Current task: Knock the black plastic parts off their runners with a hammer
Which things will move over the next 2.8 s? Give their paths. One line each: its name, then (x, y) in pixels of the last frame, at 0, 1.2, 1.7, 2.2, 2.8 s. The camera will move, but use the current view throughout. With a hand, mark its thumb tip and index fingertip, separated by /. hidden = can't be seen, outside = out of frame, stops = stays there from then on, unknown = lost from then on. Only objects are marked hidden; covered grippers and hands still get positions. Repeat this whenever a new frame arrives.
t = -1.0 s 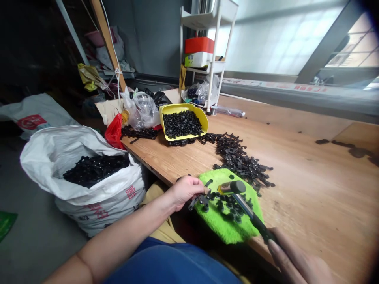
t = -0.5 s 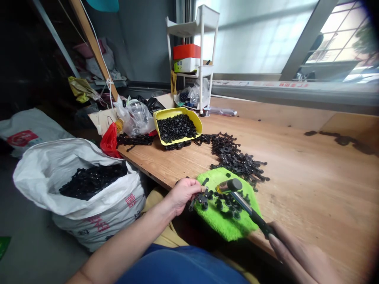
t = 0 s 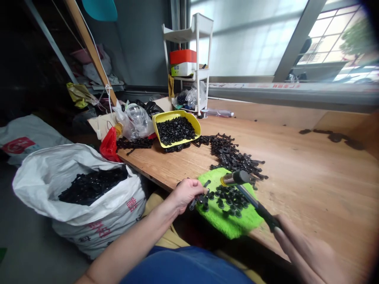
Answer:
left hand: (209, 190)/(201, 193) (210, 190)/(202, 193) (211, 194)/(212, 194) (210, 193)/(212, 194) (209, 189)/(209, 192)

